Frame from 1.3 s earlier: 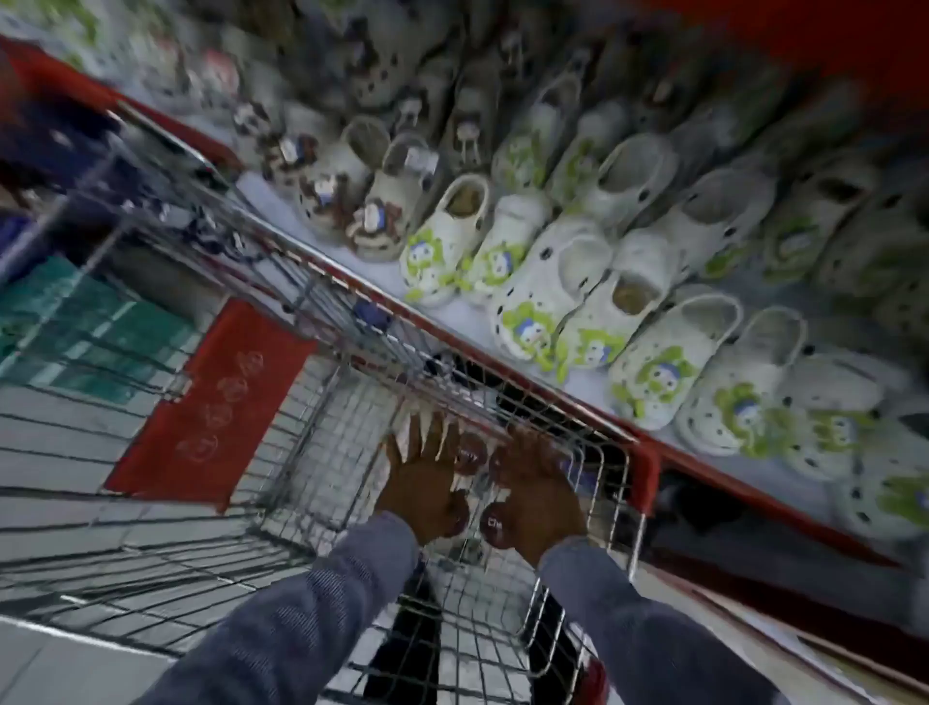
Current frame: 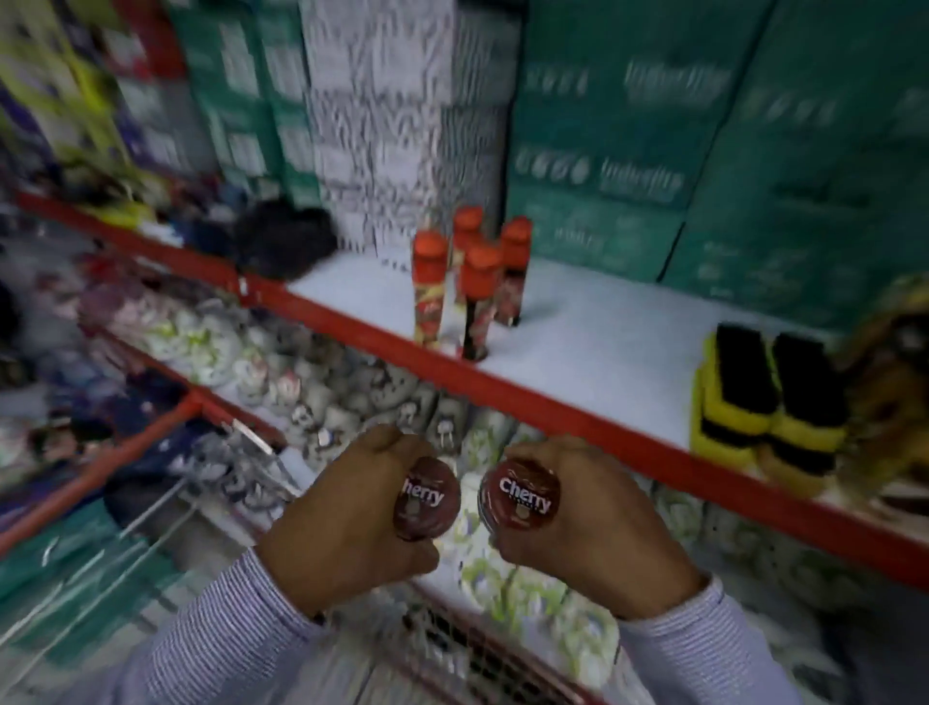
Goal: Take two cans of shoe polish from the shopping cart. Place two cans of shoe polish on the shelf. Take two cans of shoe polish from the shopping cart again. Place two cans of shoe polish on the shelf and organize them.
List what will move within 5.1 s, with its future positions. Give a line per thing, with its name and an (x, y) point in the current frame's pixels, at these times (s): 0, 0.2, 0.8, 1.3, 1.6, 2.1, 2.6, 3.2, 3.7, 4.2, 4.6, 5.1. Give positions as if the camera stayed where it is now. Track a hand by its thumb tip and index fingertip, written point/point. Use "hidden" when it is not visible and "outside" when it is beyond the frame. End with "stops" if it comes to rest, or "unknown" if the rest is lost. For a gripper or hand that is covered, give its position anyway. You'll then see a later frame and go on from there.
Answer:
round Cherry shoe polish tin: (427, 499) (501, 389) (573, 320) stops
round Cherry shoe polish tin: (520, 497) (602, 397) (633, 333) (635, 339) (635, 339) (635, 339) (635, 339) (635, 339) (635, 339) (635, 339) (631, 337) (625, 337)
round Cherry shoe polish tin: hidden hidden hidden hidden outside hidden hidden (423, 591) (556, 348) (557, 362) stops
round Cherry shoe polish tin: hidden hidden hidden hidden outside outside outside (506, 586) (635, 371) (614, 379) stops
left hand: (434, 560)/(443, 457) (521, 444)/(519, 349) (580, 346)/(568, 310) (564, 362)/(585, 288) (482, 567)/(481, 494) outside outside (434, 645)/(428, 600) (570, 392)/(564, 308) (580, 371)/(567, 320) (594, 325)/(593, 316) (595, 324)/(599, 314)
right hand: (497, 550)/(501, 474) (570, 438)/(592, 352) (612, 352)/(645, 319) (628, 368)/(659, 294) (538, 591)/(550, 502) outside outside (490, 645)/(499, 554) (578, 403)/(631, 337) (597, 393)/(627, 347) (630, 336)/(617, 331) (623, 339)/(609, 338)

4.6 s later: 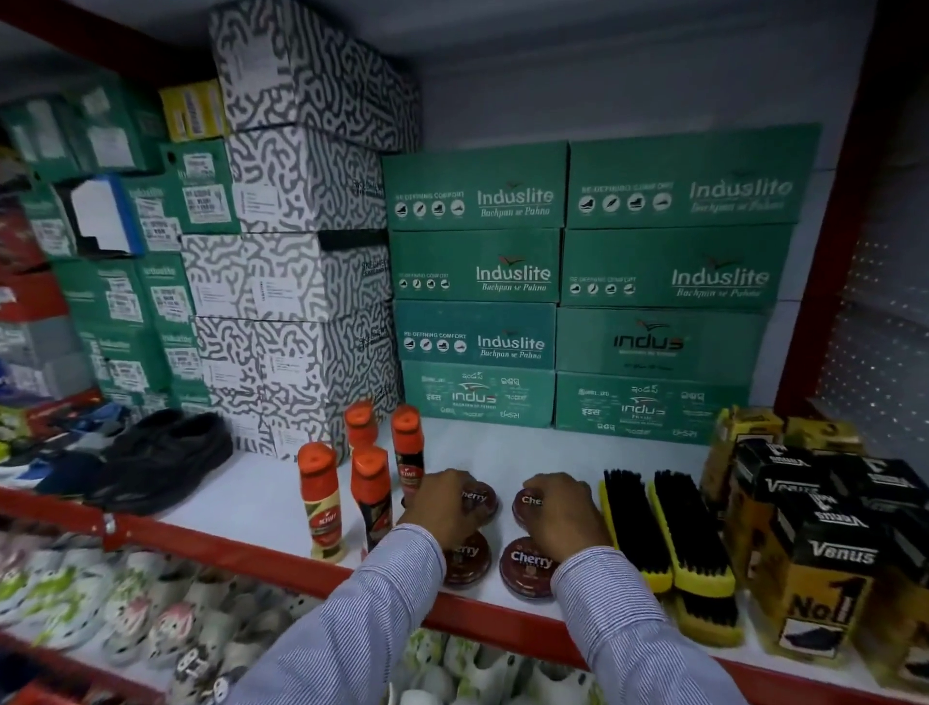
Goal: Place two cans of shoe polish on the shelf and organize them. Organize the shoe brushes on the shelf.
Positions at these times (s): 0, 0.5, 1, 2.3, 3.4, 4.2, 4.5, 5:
round Cherry shoe polish tin: (530, 565) (530, 565) (529, 566) (509, 553) stops
stack of yellow shoe brushes with black bristles: (636, 532) (636, 532) (636, 532) (635, 543) (630, 546) (633, 547) (636, 548) (656, 559)
stack of yellow shoe brushes with black bristles: (695, 549) (695, 549) (695, 549) (690, 545) (696, 547) (703, 547) (704, 550) (797, 624)
left hand: (492, 508)/(491, 496) (494, 505)/(497, 492) (479, 536)/(474, 507) (652, 582)/(648, 503) (645, 585)/(646, 527) (648, 582)/(645, 524) (648, 583)/(647, 525) (682, 573)/(680, 499)
right hand: (528, 511)/(517, 505) (524, 513)/(512, 514) (523, 547)/(521, 525) (707, 566)/(665, 501) (707, 571)/(692, 508) (695, 539)/(680, 528) (698, 542)/(680, 536) (780, 529)/(748, 483)

